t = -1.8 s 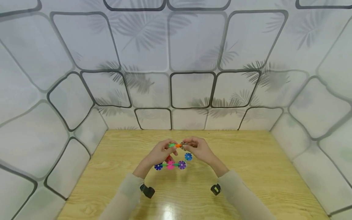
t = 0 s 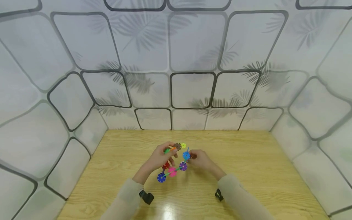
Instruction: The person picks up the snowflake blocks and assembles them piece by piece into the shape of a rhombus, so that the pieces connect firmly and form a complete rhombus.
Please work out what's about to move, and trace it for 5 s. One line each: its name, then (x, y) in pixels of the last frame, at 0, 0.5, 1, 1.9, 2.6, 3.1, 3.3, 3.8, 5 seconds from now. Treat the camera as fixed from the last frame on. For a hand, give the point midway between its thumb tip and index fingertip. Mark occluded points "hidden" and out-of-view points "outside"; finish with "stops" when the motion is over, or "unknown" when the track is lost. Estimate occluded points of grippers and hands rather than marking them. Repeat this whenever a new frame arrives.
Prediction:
white snowflake block: hidden hidden (183, 166) (189, 146) (187, 140) (184, 140) (183, 140) (183, 141) (180, 144)
right hand: (186, 160) (185, 166) (184, 163) (189, 146) (187, 139) (184, 139) (184, 139) (183, 140) (181, 142)

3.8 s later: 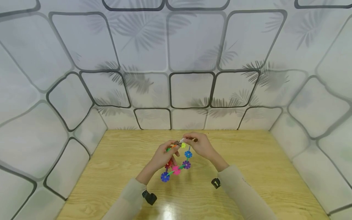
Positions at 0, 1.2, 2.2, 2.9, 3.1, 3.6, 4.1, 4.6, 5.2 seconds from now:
yellow snowflake block: (183, 145) (183, 145) (183, 145) (183, 145) (183, 145) (183, 145) (183, 145) (183, 143) (182, 138)

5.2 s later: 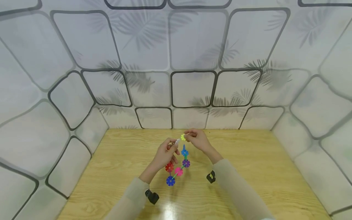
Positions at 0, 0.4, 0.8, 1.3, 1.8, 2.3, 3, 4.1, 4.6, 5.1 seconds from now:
multicolored snowflake block assembly: (177, 166) (177, 166) (177, 166) (179, 166) (181, 163) (184, 161) (184, 161) (184, 161) (186, 161) (189, 160)
brown snowflake block: (174, 144) (174, 143) (174, 143) (175, 143) (173, 142) (176, 142) (175, 142) (177, 142) (179, 142) (184, 143)
white snowflake block: (177, 142) (177, 141) (177, 141) (178, 141) (177, 139) (177, 139) (177, 138) (179, 139) (181, 139) (186, 139)
left hand: (179, 143) (179, 143) (179, 143) (180, 142) (179, 139) (178, 138) (178, 137) (179, 136) (181, 136) (184, 142)

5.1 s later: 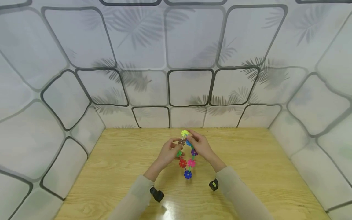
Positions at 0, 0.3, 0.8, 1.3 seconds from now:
right hand: (187, 132) (187, 134) (190, 146) (190, 147)

